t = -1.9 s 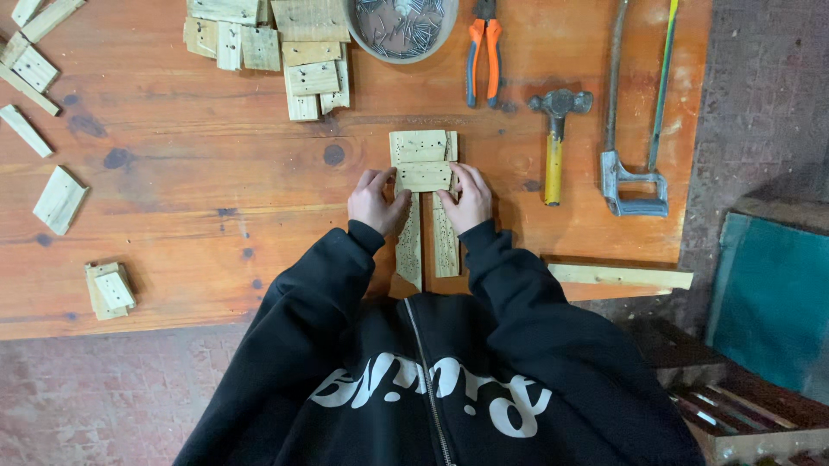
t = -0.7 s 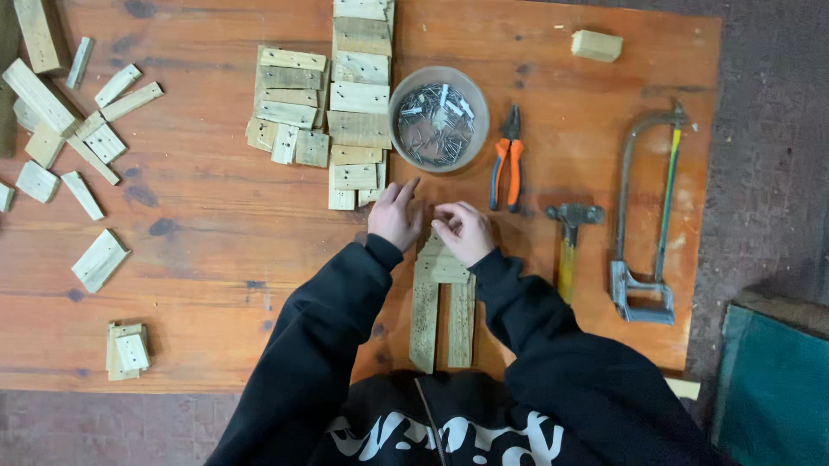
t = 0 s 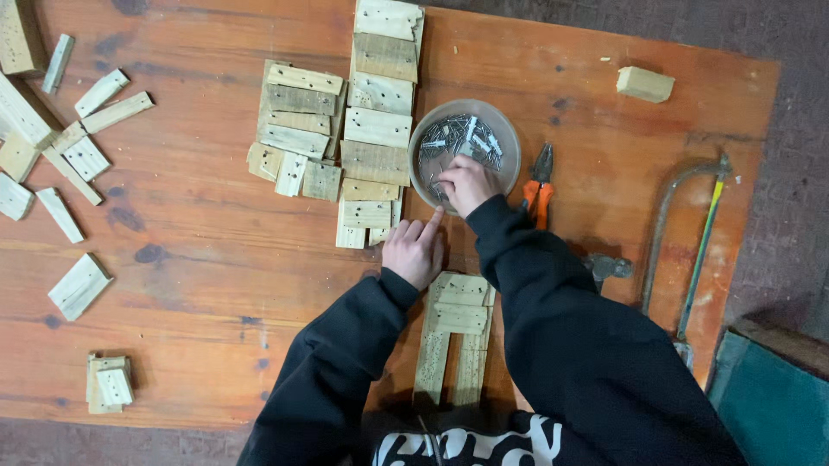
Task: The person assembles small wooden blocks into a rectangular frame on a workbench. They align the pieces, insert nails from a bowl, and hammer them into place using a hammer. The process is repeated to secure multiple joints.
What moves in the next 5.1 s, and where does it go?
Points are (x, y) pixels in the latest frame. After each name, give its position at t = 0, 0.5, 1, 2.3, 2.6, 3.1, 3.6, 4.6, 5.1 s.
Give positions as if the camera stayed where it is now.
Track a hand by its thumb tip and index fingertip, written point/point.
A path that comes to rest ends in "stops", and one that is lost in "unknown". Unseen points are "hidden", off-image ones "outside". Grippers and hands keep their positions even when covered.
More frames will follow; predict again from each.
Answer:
yellow-handled hammer: (598, 273) (598, 273) (598, 273) (598, 273) (598, 273) (598, 273) (598, 273) (575, 281) (569, 269)
small metal nail: hidden (459, 223) (493, 304) (480, 327) (482, 329) (484, 329) hidden hidden hidden
left hand: (436, 234)/(441, 210) (451, 247)/(448, 220) (481, 319)/(482, 314) (468, 365)/(474, 346) (469, 362)/(474, 343) (470, 364)/(474, 346) (464, 367)/(474, 347) (583, 350)/(593, 328) (559, 352)/(569, 312)
right hand: (443, 182)/(438, 178) (469, 229)/(466, 229) (495, 313)/(497, 306) (481, 327)/(478, 327) (483, 325)/(481, 328) (482, 328)/(481, 333) (496, 352)/(501, 346) (579, 332)/(603, 316) (574, 317)/(589, 296)

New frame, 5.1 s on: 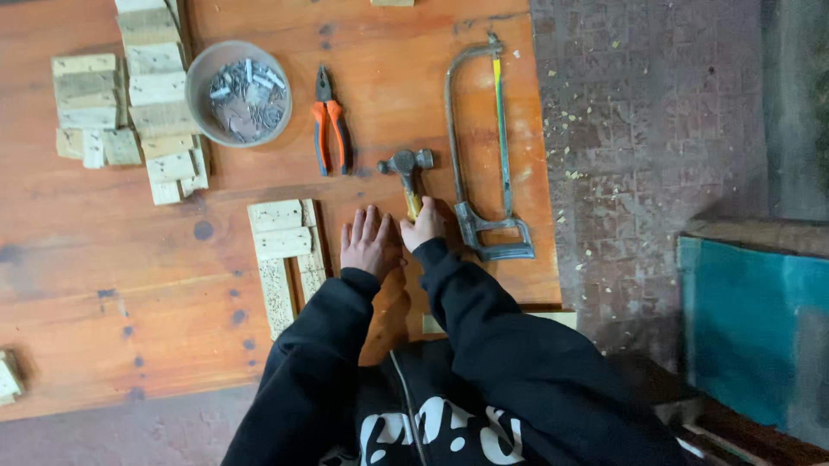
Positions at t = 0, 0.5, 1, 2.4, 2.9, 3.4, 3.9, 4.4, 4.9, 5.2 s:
yellow-handled hammer: (409, 186) (370, 227) (311, 265) (310, 267) (319, 264) (323, 262) (322, 262) (319, 260) (326, 260) (341, 261)
left hand: (401, 258)/(387, 215) (346, 283)/(340, 275) (293, 248)/(291, 244) (303, 253)/(287, 241) (304, 252)/(292, 242) (296, 245)/(292, 242) (290, 245)/(283, 243) (291, 249)/(279, 245) (301, 252)/(283, 241) (293, 244)/(284, 243)
right hand: (406, 222)/(422, 202) (357, 255)/(373, 250) (317, 297)/(319, 296) (317, 294)/(323, 292) (325, 290)/(327, 290) (325, 292)/(324, 291) (324, 293)/(324, 290) (322, 293)/(321, 292) (329, 287)/(330, 284) (341, 285)/(344, 284)

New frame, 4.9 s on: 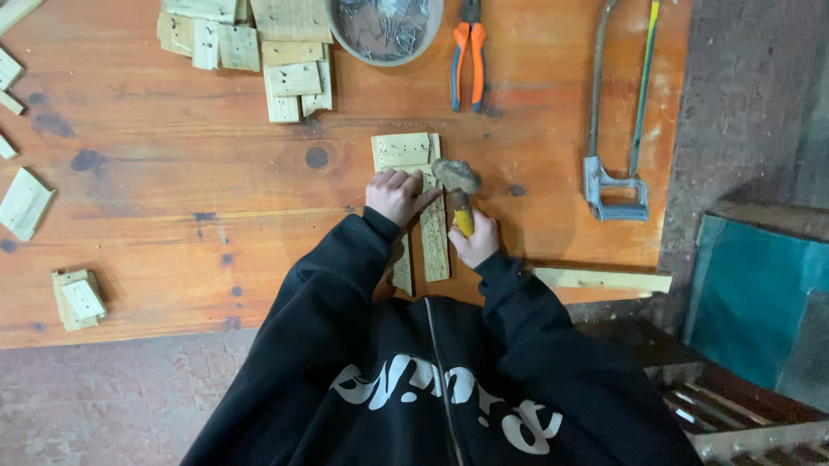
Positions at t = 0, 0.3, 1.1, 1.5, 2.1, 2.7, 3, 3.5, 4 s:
yellow-handled hammer: (460, 199) (474, 202) (535, 158) (532, 161) (544, 154) stops
small metal nail: hidden hidden hidden hidden hidden hidden hidden (408, 94) (398, 180)
left hand: (439, 188)/(420, 173) (433, 177)/(423, 176) (515, 198)/(522, 171) (509, 208)/(515, 172) (435, 149)/(427, 112) (375, 100)/(359, 54) (376, 103)/(358, 55) (371, 163)/(359, 139) (392, 198)/(370, 178)
right hand: (456, 227)/(460, 224) (469, 226)/(474, 226) (524, 175)/(548, 164) (521, 180)/(544, 166) (466, 150)/(481, 131) (386, 34)/(374, 34) (379, 34)/(377, 38) (407, 99)/(402, 95) (402, 182)/(398, 180)

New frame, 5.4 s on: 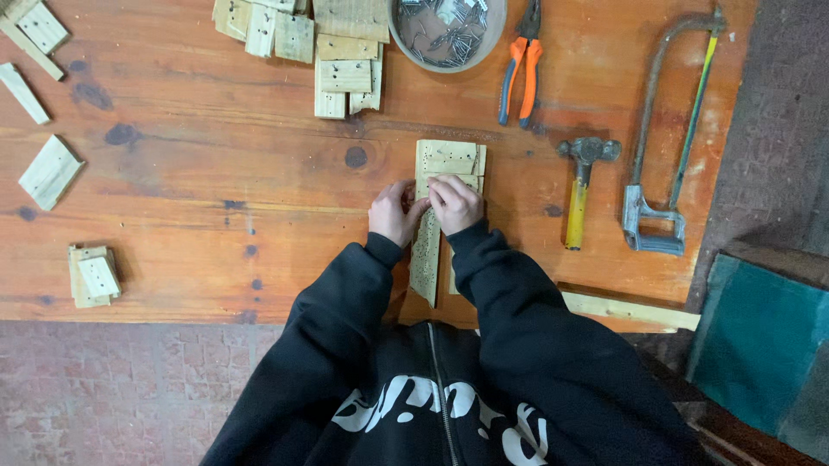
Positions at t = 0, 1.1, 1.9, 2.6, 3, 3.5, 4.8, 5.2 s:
yellow-handled hammer: (580, 184) (580, 184) (568, 175) (515, 187) (465, 211) stops
left hand: (433, 202)/(414, 184) (504, 234)/(501, 236) (541, 237)/(566, 200) (513, 250)/(503, 254) (435, 193)/(430, 183) (432, 191)/(431, 191) stops
right hand: (430, 183)/(426, 183) (510, 228)/(515, 217) (556, 209)/(576, 189) (505, 212)/(519, 217) (451, 243)/(464, 242) (449, 237)/(463, 238) stops

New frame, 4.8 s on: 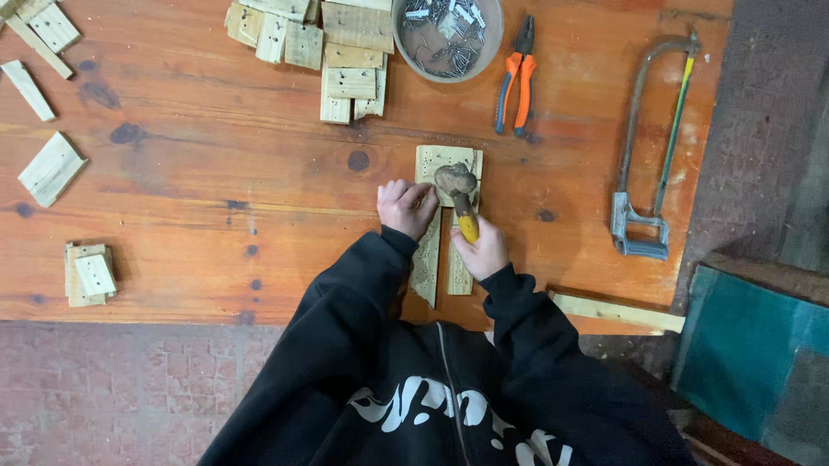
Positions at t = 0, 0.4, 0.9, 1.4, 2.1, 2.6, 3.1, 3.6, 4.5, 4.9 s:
yellow-handled hammer: (462, 205) (459, 205) (456, 206) (455, 206) (483, 207) (478, 184) (469, 171) (469, 174) (510, 189) (548, 188)
left hand: (431, 187)/(430, 188) (429, 187)/(429, 190) (429, 187)/(429, 189) (429, 186)/(429, 187) (429, 161)/(427, 157) (442, 155)/(444, 153) (440, 152)/(440, 153) (438, 153)/(436, 154) (444, 159)/(445, 145) (528, 229)/(532, 215)
right hand: (456, 233)/(464, 234) (452, 232)/(461, 234) (453, 232)/(463, 233) (452, 233)/(460, 234) (467, 233)/(473, 233) (468, 212)/(473, 215) (463, 198)/(469, 198) (464, 201)/(470, 201) (496, 217)/(502, 221) (524, 211)/(536, 204)

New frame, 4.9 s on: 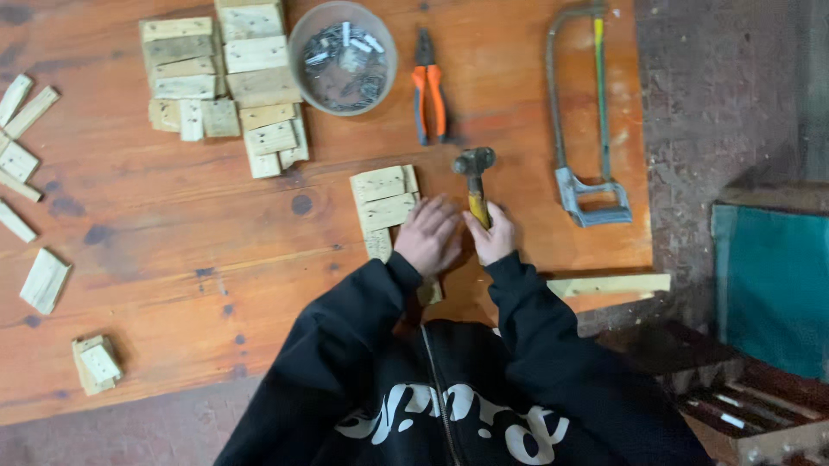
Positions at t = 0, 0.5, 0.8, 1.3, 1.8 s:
yellow-handled hammer: (475, 189) (508, 161) (499, 147) (499, 104) (497, 91)
left hand: (457, 236)/(456, 222) (491, 241)/(475, 199) (494, 211)/(474, 171) (482, 207)/(467, 165) (477, 212)/(463, 167)
right hand: (463, 215)/(476, 204) (499, 178)/(521, 167) (491, 163)/(510, 150) (489, 124)/(510, 109) (485, 113)/(508, 98)

